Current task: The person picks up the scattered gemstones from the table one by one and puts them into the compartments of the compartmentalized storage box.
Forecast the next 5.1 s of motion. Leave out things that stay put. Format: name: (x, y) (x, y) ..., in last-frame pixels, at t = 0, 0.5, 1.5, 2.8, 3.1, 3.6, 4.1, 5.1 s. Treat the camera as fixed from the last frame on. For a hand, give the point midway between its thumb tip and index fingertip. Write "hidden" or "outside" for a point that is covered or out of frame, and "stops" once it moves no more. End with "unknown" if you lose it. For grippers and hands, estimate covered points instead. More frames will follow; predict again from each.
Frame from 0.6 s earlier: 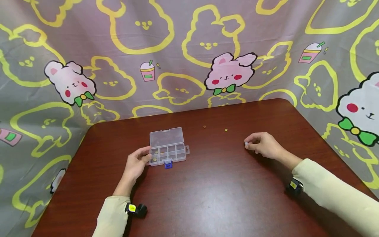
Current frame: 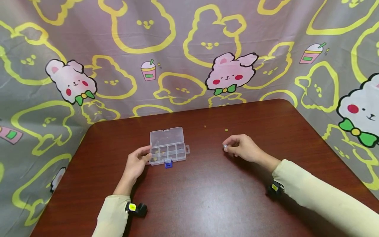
pale white gemstone: (226, 147) (209, 149) (190, 148) (167, 151) (163, 152) (161, 153) (161, 154) (165, 159)
right hand: (224, 148) (207, 150) (188, 148) (166, 152) (162, 153) (159, 155) (160, 156) (170, 154)

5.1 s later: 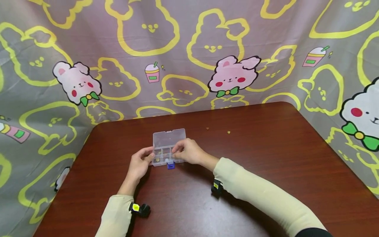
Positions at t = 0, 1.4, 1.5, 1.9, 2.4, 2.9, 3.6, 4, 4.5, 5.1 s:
right hand: (173, 155) (222, 155) (225, 155) (230, 152) (231, 142) (229, 134) stops

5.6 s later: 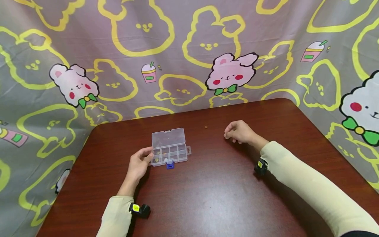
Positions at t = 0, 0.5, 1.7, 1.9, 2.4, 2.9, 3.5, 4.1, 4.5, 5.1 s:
yellow gemstone: (225, 135) (215, 139) (183, 149) (179, 150) (173, 152) (171, 153) (172, 158) stops
right hand: (226, 135) (215, 140) (183, 151) (179, 152) (172, 154) (171, 155) (176, 152) (193, 146) (201, 143) (207, 133)

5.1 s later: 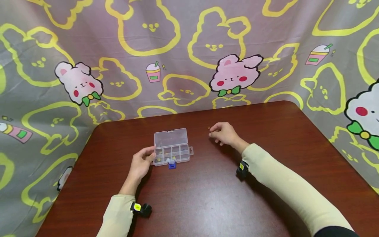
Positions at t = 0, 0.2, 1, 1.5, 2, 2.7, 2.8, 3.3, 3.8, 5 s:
tiny amber gemstone: (208, 128) (208, 128) (208, 127) (208, 127) (208, 127) (208, 127) (208, 127) (208, 129) (209, 133) (192, 150)
right hand: (209, 134) (210, 132) (208, 129) (208, 128) (208, 129) (208, 129) (208, 129) (209, 131) (209, 134) (194, 151)

